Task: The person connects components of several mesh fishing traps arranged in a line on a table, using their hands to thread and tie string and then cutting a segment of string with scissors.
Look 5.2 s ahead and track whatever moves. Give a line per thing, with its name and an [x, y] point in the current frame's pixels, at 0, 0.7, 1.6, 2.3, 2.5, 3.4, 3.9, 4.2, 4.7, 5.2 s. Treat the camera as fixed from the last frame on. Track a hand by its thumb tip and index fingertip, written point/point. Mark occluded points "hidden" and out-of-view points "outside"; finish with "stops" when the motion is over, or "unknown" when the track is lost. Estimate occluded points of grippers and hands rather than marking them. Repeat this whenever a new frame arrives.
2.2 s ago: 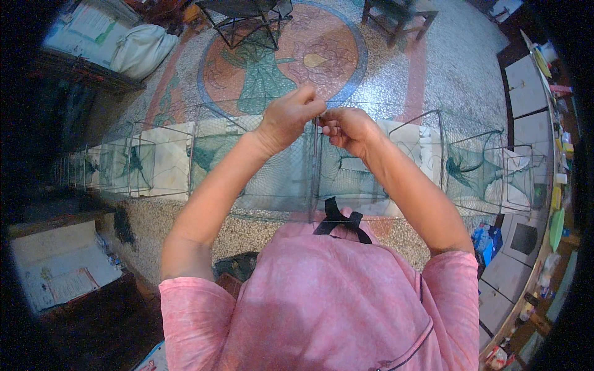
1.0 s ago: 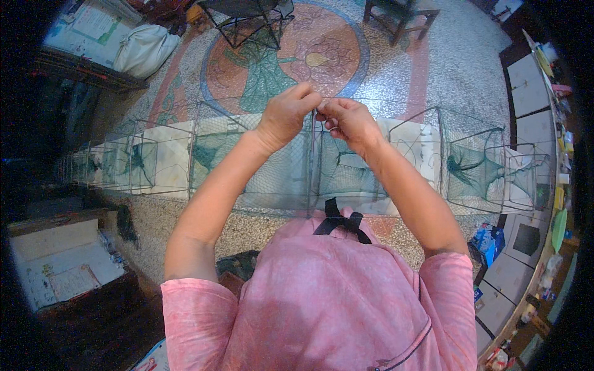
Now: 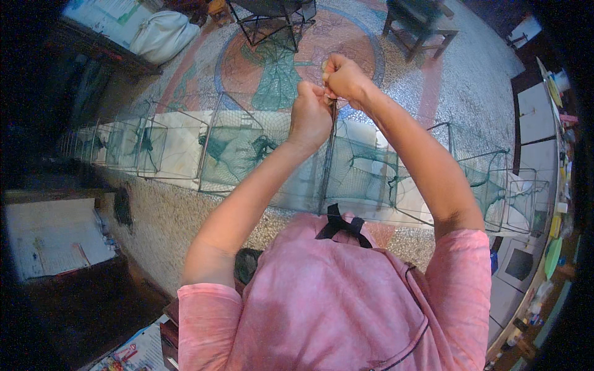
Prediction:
dark green tie cord: [329, 95] [338, 112] [336, 111] [335, 113] [336, 112] [322, 100] [301, 125] stops
left hand: [325, 95]/[321, 91] [325, 106]/[334, 104] [323, 109]/[330, 108] [322, 109]/[330, 108] [322, 108]/[330, 105] [320, 78]/[321, 71] [305, 80]/[300, 65] [276, 138]/[278, 129] [195, 245]/[196, 244] [194, 223]/[195, 221]
right hand: [324, 74]/[325, 74] [344, 110]/[345, 115] [337, 110]/[334, 114] [338, 111]/[333, 116] [341, 110]/[335, 115] [339, 109]/[337, 116] [495, 168]/[476, 164] [485, 351]/[479, 353] outside [203, 348]/[195, 336]

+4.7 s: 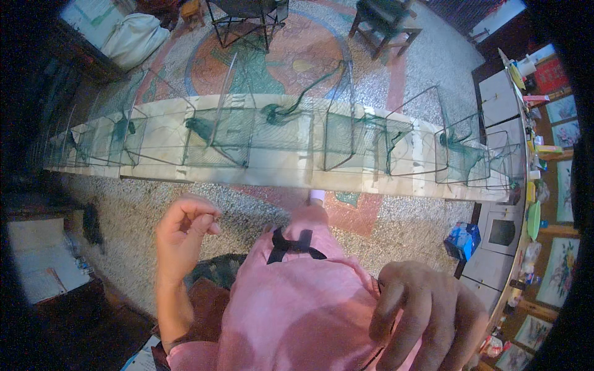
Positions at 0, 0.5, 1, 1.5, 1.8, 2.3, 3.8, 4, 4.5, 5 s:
dark green string: [223, 154] [223, 154] [223, 154] [223, 154] [223, 154] [223, 154] [208, 139] [206, 138] [209, 139] [210, 144]
left hand: [208, 216]/[210, 213] [193, 205]/[194, 202] [212, 147]/[207, 141] [221, 130]/[212, 126] [215, 132]/[212, 129] [199, 135]/[195, 131] [167, 119]/[167, 118] [166, 119]/[167, 118] [178, 124]/[174, 121] [168, 119]/[169, 115]
right hand: [453, 338]/[441, 349] [308, 313]/[279, 305] [201, 204]/[202, 192] [176, 143]/[204, 133] [185, 108]/[192, 99] [205, 127]/[197, 120] [214, 118]/[217, 117] [211, 117]/[216, 114] [213, 119]/[215, 117] [217, 123]/[221, 120]

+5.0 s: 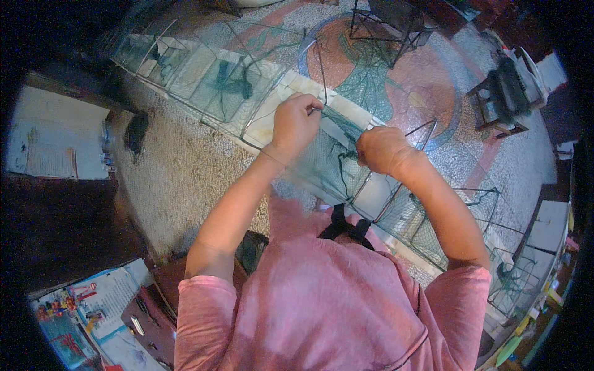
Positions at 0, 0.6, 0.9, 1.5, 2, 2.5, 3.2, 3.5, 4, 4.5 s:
left hand: [315, 113]/[319, 109] [318, 116]/[320, 112] [324, 116]/[327, 113] [319, 116]/[321, 115] [319, 118]/[321, 114] [318, 116]/[315, 112] [360, 152]/[356, 141] [357, 148]/[354, 147] [349, 142]/[348, 142] [346, 137]/[346, 138]
right hand: [367, 156]/[371, 153] [376, 157]/[378, 155] [378, 156]/[379, 153] [373, 157]/[374, 156] [375, 156]/[375, 154] [380, 151]/[380, 150] [370, 145]/[372, 143] [374, 142]/[378, 139] [404, 123]/[394, 101] [373, 144]/[373, 140]

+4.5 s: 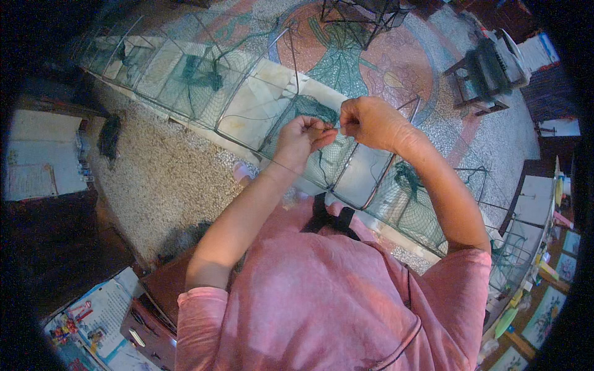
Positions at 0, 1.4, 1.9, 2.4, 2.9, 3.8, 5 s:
dark green string: [325, 153] [324, 155] [326, 157] [338, 133] [352, 148] [352, 156] [344, 151]
left hand: [322, 123]/[323, 124] [325, 121]/[327, 125] [331, 127]/[330, 125] [307, 100]/[313, 97] [342, 147]/[341, 141] [338, 147]/[339, 144] [339, 142]/[338, 139]
right hand: [352, 128]/[352, 125] [354, 130]/[356, 126] [344, 129]/[350, 125] [351, 118]/[350, 113] [344, 100]/[350, 104] [354, 156]/[361, 149] [349, 149]/[358, 147]

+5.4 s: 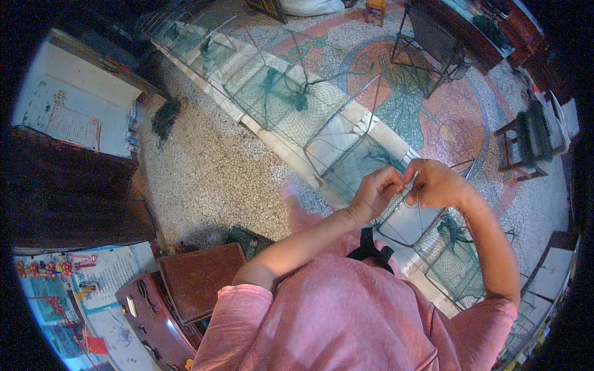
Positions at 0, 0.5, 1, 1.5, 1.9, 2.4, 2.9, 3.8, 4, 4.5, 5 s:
dark green string: [407, 193] [406, 181] [413, 175] [411, 178] [405, 178] [402, 178] [402, 177] [399, 175] [400, 177] [396, 180] [406, 181]
left hand: [398, 186]/[398, 184] [398, 188]/[398, 184] [409, 188]/[402, 184] [404, 181]/[398, 178] [393, 175]/[392, 174] [393, 174]/[394, 170] [398, 176]/[398, 174] [397, 171]/[395, 173] [400, 176]/[399, 176] [396, 179]/[398, 183] [405, 185]/[403, 191]
right hand: [412, 198]/[414, 194] [415, 156]/[413, 154] [419, 134]/[420, 138] [425, 164]/[428, 163] [423, 177]/[422, 174] [421, 174]/[420, 173] [414, 177]/[414, 176] [404, 181]/[404, 174] [409, 182]/[409, 176] [406, 190]/[406, 187] [409, 176]/[414, 174]

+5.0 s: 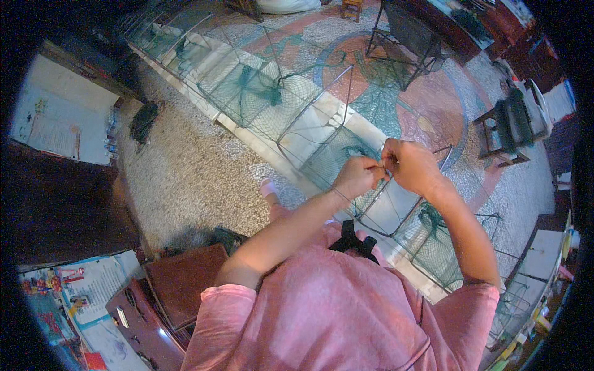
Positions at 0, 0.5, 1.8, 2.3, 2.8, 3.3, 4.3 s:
dark green string: [385, 170] [386, 165] [409, 163] [419, 162] [446, 149] [458, 158] [479, 245]
left hand: [384, 174]/[382, 180] [388, 174]/[381, 175] [384, 162]/[386, 160] [342, 232]/[354, 228] [437, 155]/[434, 156] [440, 157]/[437, 158] [409, 141]/[410, 143]
right hand: [388, 165]/[393, 163] [392, 163]/[396, 163] [424, 140]/[426, 141] [443, 124]/[443, 130] [454, 142]/[455, 147] [486, 166]/[481, 166] [326, 240]/[328, 239]

